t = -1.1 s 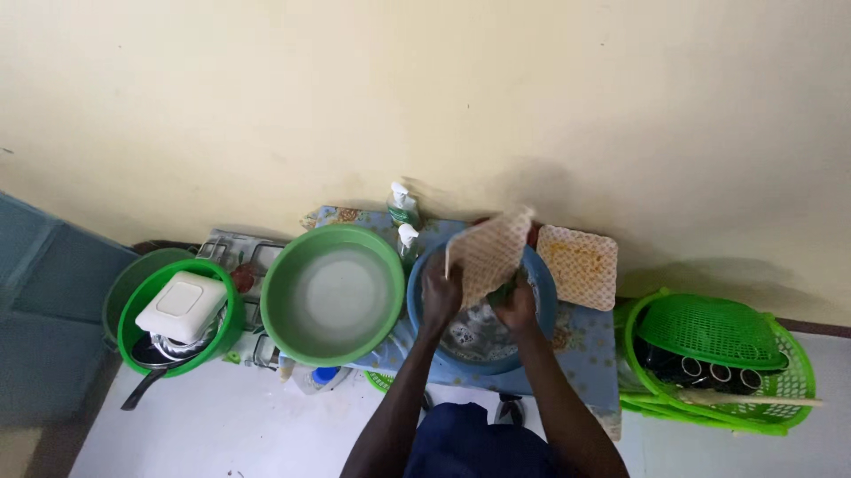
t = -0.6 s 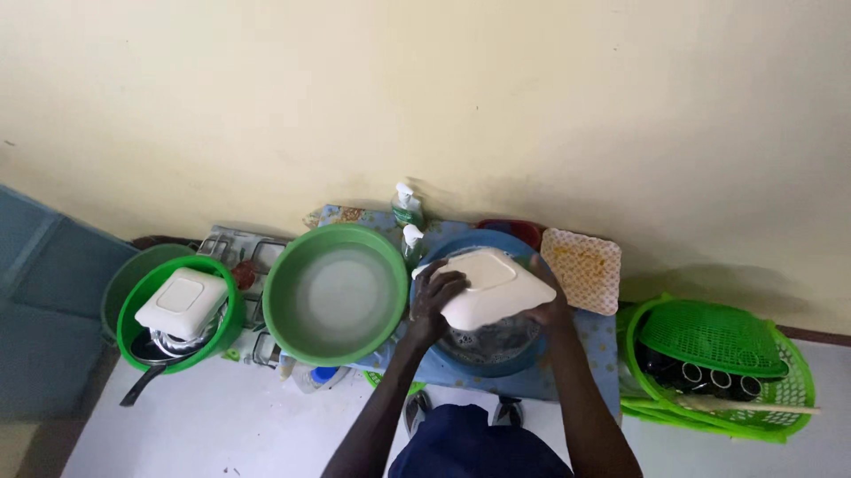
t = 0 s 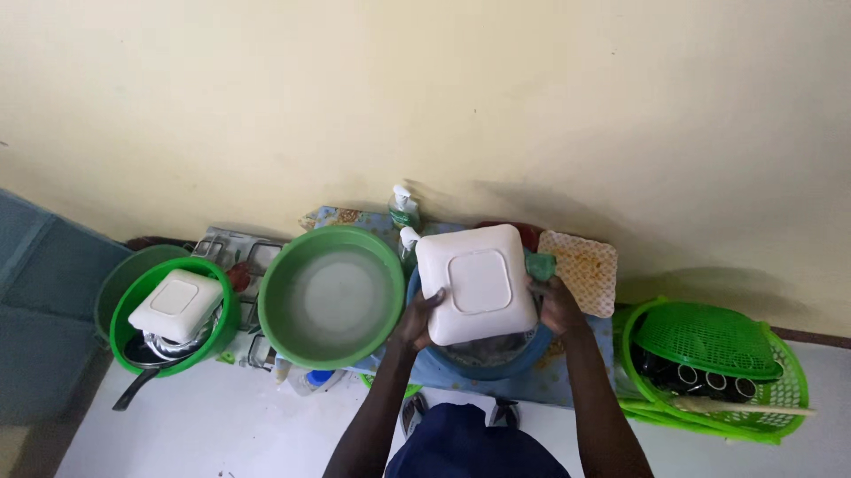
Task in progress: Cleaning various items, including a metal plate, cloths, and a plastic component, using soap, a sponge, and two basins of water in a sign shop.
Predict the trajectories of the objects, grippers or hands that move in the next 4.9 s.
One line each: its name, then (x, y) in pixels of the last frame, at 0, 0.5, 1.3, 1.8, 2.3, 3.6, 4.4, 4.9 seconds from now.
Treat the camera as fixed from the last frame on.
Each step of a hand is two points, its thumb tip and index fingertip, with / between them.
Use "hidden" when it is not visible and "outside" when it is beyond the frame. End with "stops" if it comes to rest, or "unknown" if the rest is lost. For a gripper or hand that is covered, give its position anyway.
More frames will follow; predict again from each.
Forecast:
square white plate with patterned face: (476, 283) (475, 293) (496, 299) (511, 301) (503, 288) (506, 277) (491, 275) (515, 274)
green sponge: (539, 266) (547, 252) (504, 260) (497, 282) hidden hidden hidden (541, 269)
left hand: (446, 287)/(451, 277) (453, 293)/(453, 282) (482, 293)/(482, 287) (500, 314)/(492, 293) (501, 314)/(492, 294) (505, 294)/(482, 268) (507, 307)/(501, 285) (517, 303)/(495, 284)
right hand: (521, 277)/(517, 266) (533, 263)/(529, 253) (507, 265)/(499, 242) (472, 270)/(460, 253) (502, 225)/(502, 229) (514, 216)/(512, 240) (482, 245)/(495, 266) (541, 220)/(538, 239)

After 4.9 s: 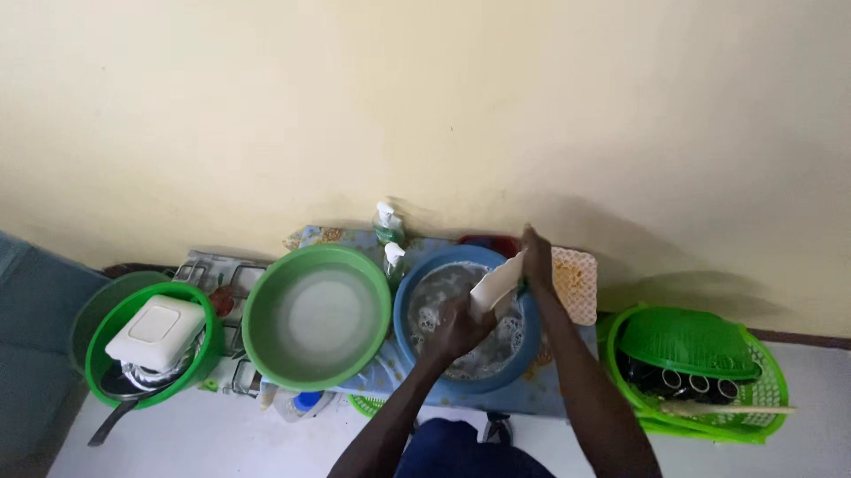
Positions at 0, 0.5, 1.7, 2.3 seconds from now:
square white plate with patterned face: (497, 283) (491, 284) (479, 301) (486, 285)
left hand: (500, 311)/(479, 294) (495, 300)/(487, 286) (479, 310)/(470, 314) (461, 291)/(463, 300)
right hand: (521, 229)/(519, 248) (496, 237)/(494, 252) (489, 231)/(492, 254) (431, 253)/(445, 266)

